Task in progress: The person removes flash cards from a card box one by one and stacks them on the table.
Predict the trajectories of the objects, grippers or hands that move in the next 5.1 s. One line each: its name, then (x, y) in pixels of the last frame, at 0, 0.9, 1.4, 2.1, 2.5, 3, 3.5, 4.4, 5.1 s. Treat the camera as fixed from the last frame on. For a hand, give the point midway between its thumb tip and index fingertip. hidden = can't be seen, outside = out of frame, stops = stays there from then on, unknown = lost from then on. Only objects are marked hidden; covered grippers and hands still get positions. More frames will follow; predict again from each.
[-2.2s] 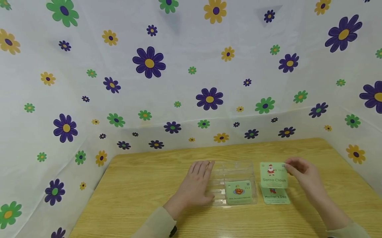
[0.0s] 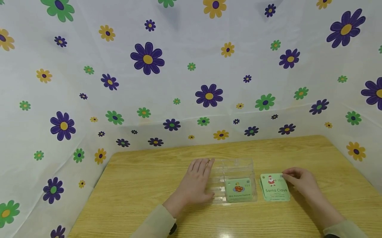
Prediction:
green Santa Claus flash card: (275, 187) (270, 196) stops
right hand: (272, 171) (271, 170) (271, 168) (265, 167) (259, 167) (253, 169) (248, 172) (241, 175) (240, 176)

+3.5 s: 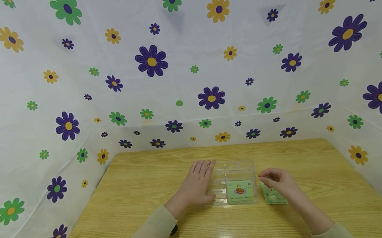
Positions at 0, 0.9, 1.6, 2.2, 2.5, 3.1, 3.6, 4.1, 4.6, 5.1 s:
right hand: (249, 174) (243, 177) stops

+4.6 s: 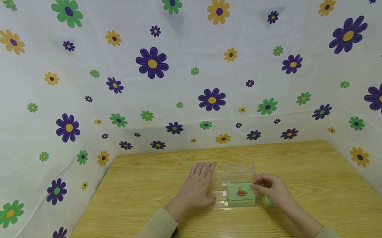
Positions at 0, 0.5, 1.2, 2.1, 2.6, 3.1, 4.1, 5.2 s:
green Mid-Autumn Festival flash card: (241, 194) (242, 194) (242, 192) (243, 189) (244, 187) (249, 183) (256, 180) (266, 180)
right hand: (242, 181) (242, 180) (242, 178) (243, 174) (244, 172) (249, 168) (256, 166) (265, 167)

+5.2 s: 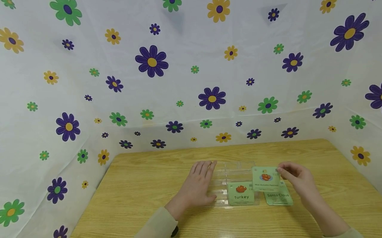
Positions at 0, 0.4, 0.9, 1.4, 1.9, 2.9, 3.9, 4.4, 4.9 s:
green Mid-Autumn Festival flash card: (266, 179) (270, 180) (274, 181) (276, 183) (276, 186) (276, 189) (275, 190) stops
right hand: (265, 166) (268, 166) (272, 167) (273, 169) (273, 170) (273, 173) stops

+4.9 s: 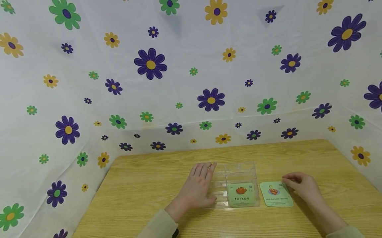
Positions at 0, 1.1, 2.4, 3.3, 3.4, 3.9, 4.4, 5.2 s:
right hand: (272, 174) (268, 174) (259, 175) (256, 176) (255, 176) (250, 177) (246, 178) (244, 179)

